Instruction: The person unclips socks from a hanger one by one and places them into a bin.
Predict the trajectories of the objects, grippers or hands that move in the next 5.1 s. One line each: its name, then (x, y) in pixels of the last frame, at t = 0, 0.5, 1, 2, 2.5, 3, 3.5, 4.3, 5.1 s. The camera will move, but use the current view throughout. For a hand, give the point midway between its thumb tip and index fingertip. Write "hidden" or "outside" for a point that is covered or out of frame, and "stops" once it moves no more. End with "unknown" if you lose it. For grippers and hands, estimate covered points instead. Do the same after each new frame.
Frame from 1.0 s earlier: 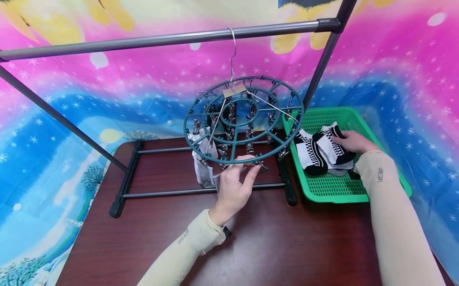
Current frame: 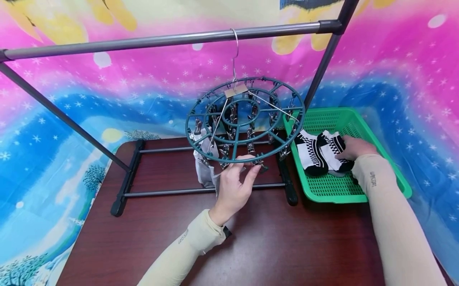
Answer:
gray sock: hidden hidden hidden hidden hidden (240, 189) (240, 189) (240, 189) (280, 187)
left hand: (261, 162) (261, 163) (262, 164) (269, 171) (252, 173) (207, 144) (213, 153) (238, 164) (243, 165)
right hand: (343, 145) (341, 150) (341, 150) (341, 151) (340, 150) (340, 150) (327, 135) (285, 173) (280, 182)

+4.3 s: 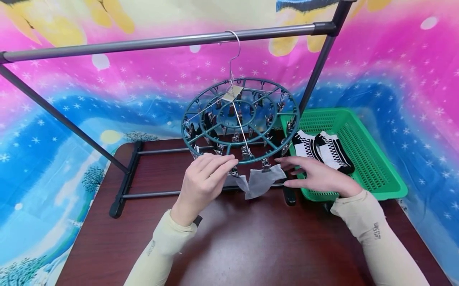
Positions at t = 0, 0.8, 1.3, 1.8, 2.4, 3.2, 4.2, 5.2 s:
gray sock: (263, 181) (277, 186) (286, 183) (294, 191) (292, 189) (293, 190) (318, 184) (318, 143)
left hand: (236, 163) (241, 165) (268, 179) (268, 161) (271, 163) (265, 164) (261, 165) (258, 167)
right hand: (283, 172) (277, 181) (281, 177) (280, 178) (280, 183) (292, 190) (307, 176) (317, 134)

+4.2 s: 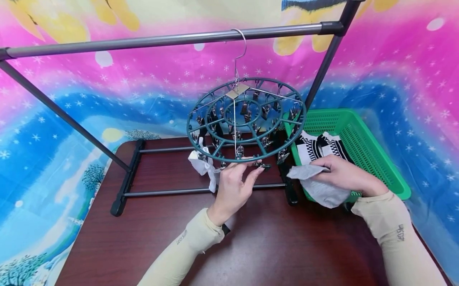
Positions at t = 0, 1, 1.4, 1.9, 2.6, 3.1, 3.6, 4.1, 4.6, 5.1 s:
gray sock: (321, 185) (321, 144) (325, 139) (315, 142) (317, 140) stops
left hand: (265, 165) (261, 167) (260, 166) (260, 166) (257, 165) (257, 164) (256, 164) (256, 165) (259, 168) (254, 172)
right hand: (310, 177) (320, 134) (321, 134) (312, 145) (322, 136) (333, 135) (337, 133) (336, 136) (336, 141) (334, 142)

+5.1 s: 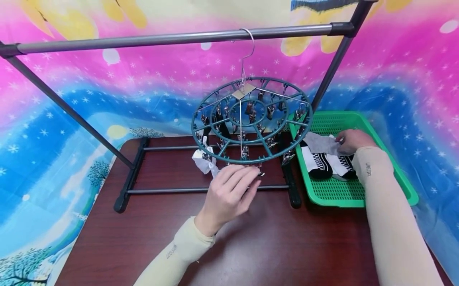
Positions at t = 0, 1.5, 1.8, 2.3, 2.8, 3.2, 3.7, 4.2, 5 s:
gray sock: hidden (259, 179) (270, 178) (279, 197) (304, 199) (304, 194) (303, 189) stops
left hand: (259, 174) (239, 164) (249, 167) (247, 166) (242, 164) (241, 162) (263, 180) (275, 173) (281, 170)
right hand: (340, 145) (280, 181) (265, 183) (272, 185) (296, 193) (300, 191) (296, 192) (294, 193) (293, 196)

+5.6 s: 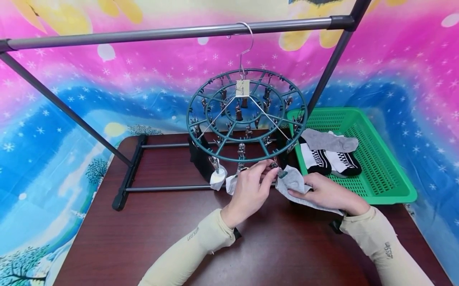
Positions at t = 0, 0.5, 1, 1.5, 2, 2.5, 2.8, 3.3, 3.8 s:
gray sock: (301, 189) (302, 191) (321, 179) (328, 154) (327, 158) stops
left hand: (280, 167) (276, 166) (269, 164) (268, 166) (266, 166) (265, 165) (265, 165) stops
right hand: (292, 193) (295, 195) (322, 180) (335, 158) (324, 161) (331, 155) (332, 154) (331, 153) (335, 156)

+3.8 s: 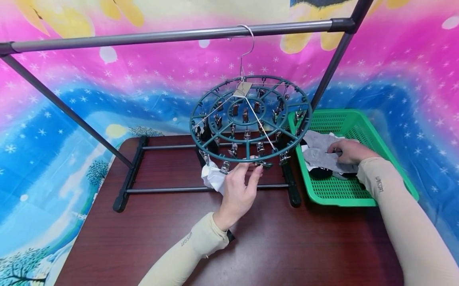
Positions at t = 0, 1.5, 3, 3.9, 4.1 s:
white sock: (217, 180) (217, 180) (217, 180) (269, 188) (283, 192)
left hand: (263, 164) (256, 172) (225, 158) (244, 166) (241, 165)
right hand: (336, 158) (337, 155) (264, 185) (274, 183) (282, 181)

